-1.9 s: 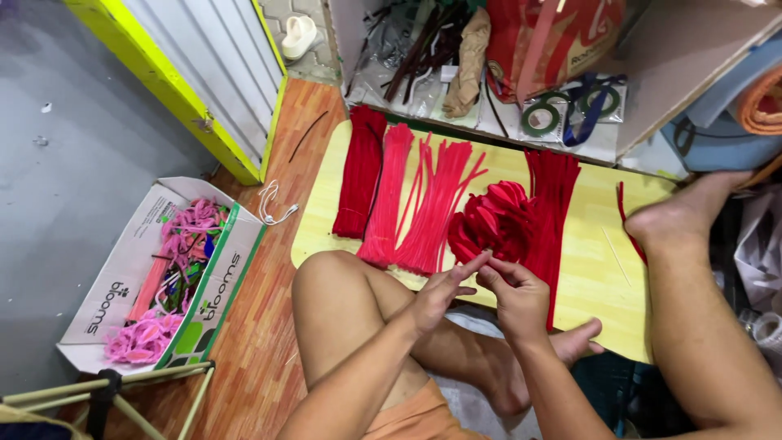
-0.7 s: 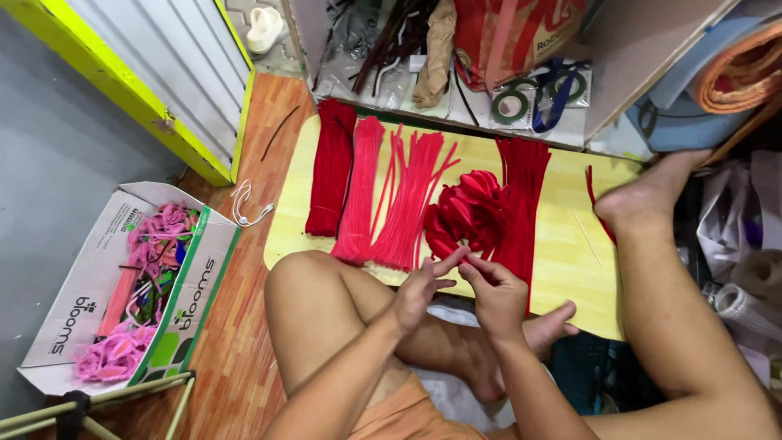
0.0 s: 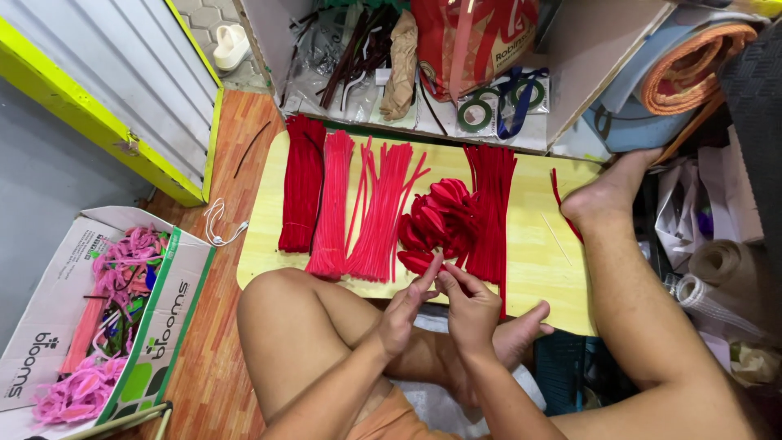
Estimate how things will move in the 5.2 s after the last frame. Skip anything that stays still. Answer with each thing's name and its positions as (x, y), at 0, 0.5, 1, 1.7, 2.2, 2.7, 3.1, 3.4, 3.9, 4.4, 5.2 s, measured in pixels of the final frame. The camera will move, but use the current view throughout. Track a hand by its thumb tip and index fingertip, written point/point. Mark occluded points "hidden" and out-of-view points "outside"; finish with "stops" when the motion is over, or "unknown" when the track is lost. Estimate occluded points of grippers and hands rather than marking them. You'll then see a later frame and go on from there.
red pipe cleaner petal: (418, 262) (427, 288) (424, 310) (431, 325) (434, 318) (444, 307) (468, 342) (458, 314) (468, 335) (439, 320) (447, 327)
left hand: (416, 282)/(441, 258) (413, 274)/(412, 253) (432, 314)/(429, 330) (435, 317)/(437, 330) (433, 318)/(434, 327) (435, 309)/(436, 319) (462, 341)/(464, 348) (449, 319)/(454, 324) (458, 328)/(457, 337) (444, 307)/(448, 316) (452, 319)/(448, 334)
right hand: (443, 271)/(450, 263) (446, 290)/(450, 281) (439, 319)/(436, 307) (441, 315)/(439, 314) (441, 313)/(440, 310) (462, 314)/(465, 314) (458, 312)/(464, 314) (451, 328)/(448, 334) (463, 316)/(462, 320) (459, 309)/(458, 310) (461, 322)/(457, 312)

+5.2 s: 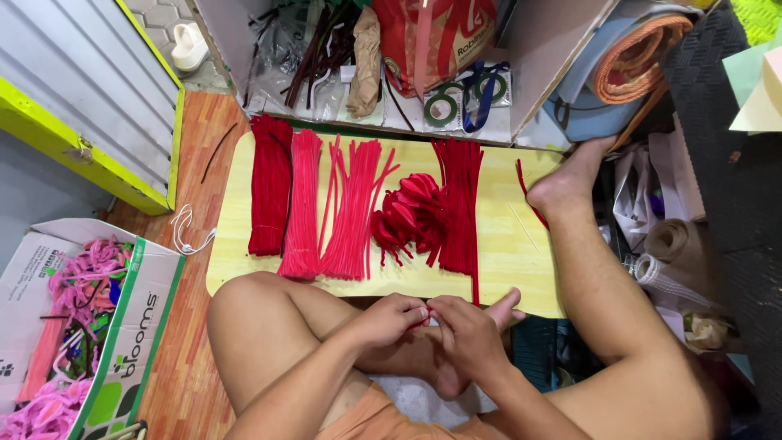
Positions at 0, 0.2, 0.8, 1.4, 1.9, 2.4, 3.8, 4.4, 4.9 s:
red pipe cleaner petal: (423, 319) (429, 319) (424, 325) (418, 302) (421, 282) (414, 285) (423, 296) (423, 301) (420, 304)
left hand: (427, 311)/(424, 327) (427, 316)/(426, 329) (434, 319)/(430, 334) (434, 310)/(426, 297) (435, 300)/(437, 301) (426, 289)/(426, 281) (416, 302)/(423, 282) (421, 290)/(432, 273) (414, 293)/(423, 284)
right hand: (436, 313)/(431, 304) (437, 319)/(434, 318) (453, 334)/(438, 319) (441, 314)/(435, 317) (427, 303)/(418, 320) (421, 305)/(424, 326) (429, 310)/(426, 329) (427, 312)/(429, 331) (424, 315)/(428, 336)

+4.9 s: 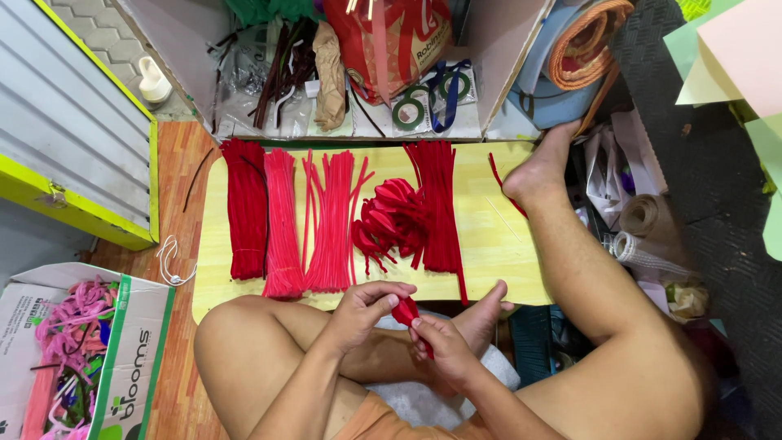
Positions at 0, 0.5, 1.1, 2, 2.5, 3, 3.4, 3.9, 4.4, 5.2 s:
red pipe cleaner petal: (406, 310) (409, 307) (414, 287) (416, 245) hidden hidden hidden hidden hidden hidden
bunch of pink and red pipe cleaners: hidden hidden hidden hidden hidden hidden hidden (313, 217) (309, 219) (346, 219)
dark red pipe cleaner: (461, 259) (461, 259) (461, 259) (460, 260) (460, 260) (457, 260) (472, 236) (465, 242) (478, 240) (477, 244)
left hand: (398, 301)/(406, 290) (412, 307)/(401, 276) (408, 305)/(402, 279) (391, 299)/(394, 291) (400, 309)/(400, 301) (399, 308)/(401, 302) (324, 248)/(328, 242) (323, 251)/(319, 236) (330, 258)/(323, 259) (363, 262)/(364, 261)
right hand: (412, 321)/(418, 342) (417, 321)/(416, 340) (417, 305)/(406, 307) (409, 251)/(420, 242) (458, 256)/(466, 253) (460, 260)/(460, 263) (473, 254)/(472, 245) (473, 259)/(473, 249) (473, 261)/(472, 263) (450, 255)/(446, 251)

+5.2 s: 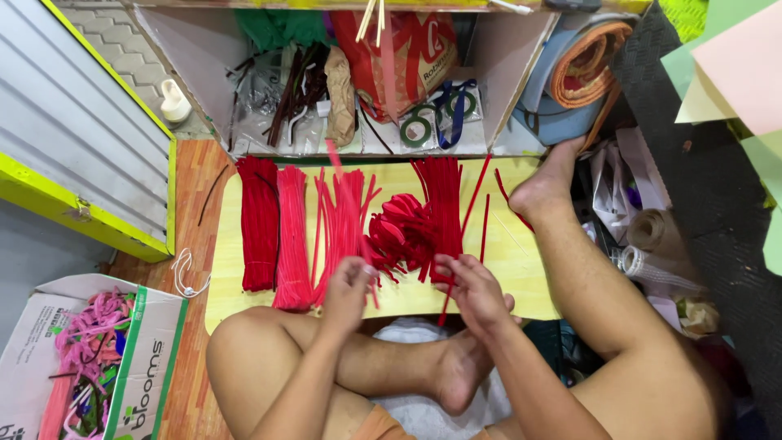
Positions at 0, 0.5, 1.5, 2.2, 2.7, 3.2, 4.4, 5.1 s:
bunch of pink and red pipe cleaners: (353, 226) (432, 312) (377, 310) (374, 324) (375, 332) (369, 346) (395, 328) (390, 331)
left hand: (369, 269)/(370, 267) (391, 273)/(412, 268) (315, 253)/(350, 253) (323, 255)/(328, 273) (316, 255)/(320, 273) (333, 261)/(331, 278) (386, 282)/(395, 294) (368, 279)/(368, 294)
right hand: (455, 262)/(451, 258) (427, 303)/(431, 301) (407, 346)/(411, 346) (397, 352)/(403, 353) (392, 361)/(394, 349) (588, 129)/(531, 122) (591, 113)/(530, 138) (591, 120)/(533, 139)

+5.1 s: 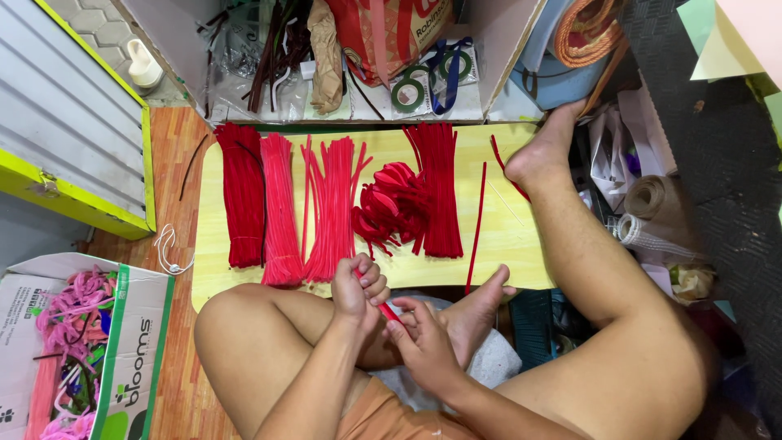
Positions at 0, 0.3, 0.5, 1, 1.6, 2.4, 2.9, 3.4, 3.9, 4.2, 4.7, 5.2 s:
bunch of pink and red pipe cleaners: (384, 308) (371, 304) (370, 302) (378, 310) (377, 309) (375, 308) (372, 310) (376, 318) (390, 340) (388, 306) (390, 294) (388, 299)
left hand: (360, 256)/(360, 271) (332, 250)/(331, 265) (337, 251)/(337, 263) (358, 255)/(361, 264) (355, 253)/(359, 263) (348, 254)/(353, 262) (351, 255)/(353, 262) (352, 242)/(351, 263) (380, 254)/(377, 282) (383, 253)/(388, 283) (380, 253)/(406, 288) (371, 251)/(390, 272)
right hand: (599, 82)/(534, 105) (595, 86)/(535, 112) (598, 80)/(534, 105) (598, 79)/(532, 105) (592, 96)/(534, 112) (581, 95)/(528, 90) (578, 93)/(523, 85) (582, 92)/(524, 92) (593, 85)/(530, 114) (593, 88)/(530, 114) (593, 77)/(530, 108) (594, 82)/(531, 106)

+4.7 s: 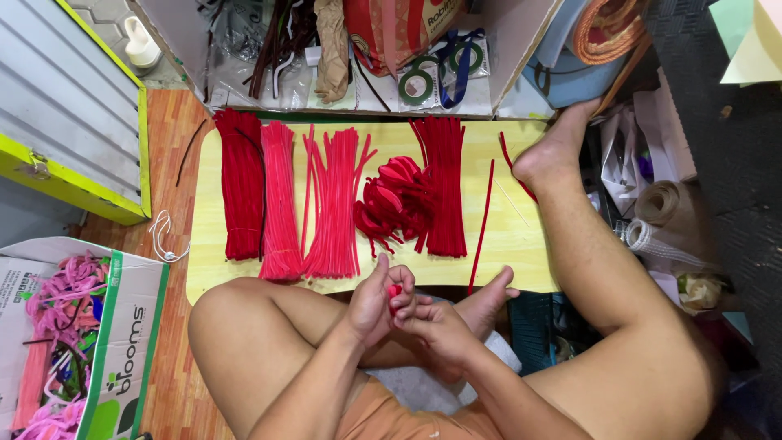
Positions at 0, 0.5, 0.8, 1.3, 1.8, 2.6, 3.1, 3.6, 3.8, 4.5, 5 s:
bunch of pink and red pipe cleaners: (393, 293) (390, 298) (397, 305) (391, 305) (391, 307) (397, 263) (386, 266) (395, 282) (399, 282) (418, 288) (418, 294)
dark red pipe cleaner: (483, 225) (483, 225) (483, 225) (483, 225) (483, 225) (484, 224) (486, 216) (454, 325) (454, 329) (475, 346) (479, 354)
left hand: (383, 250)/(409, 287) (374, 248)/(392, 269) (372, 247)/(390, 265) (374, 246)/(392, 268) (379, 250)/(392, 271) (391, 262)/(405, 275) (384, 255)/(401, 256) (393, 267)/(410, 265) (397, 268)/(414, 265) (423, 285)/(432, 276) (426, 290)/(425, 275)
right hand: (619, 75)/(546, 105) (619, 80)/(547, 103) (607, 93)/(547, 82) (606, 94)/(553, 94) (607, 89)/(549, 83) (598, 86)/(537, 83) (592, 69)/(532, 88) (612, 77)/(542, 99) (611, 91)/(546, 110) (608, 95)/(545, 121) (614, 91)/(548, 114)

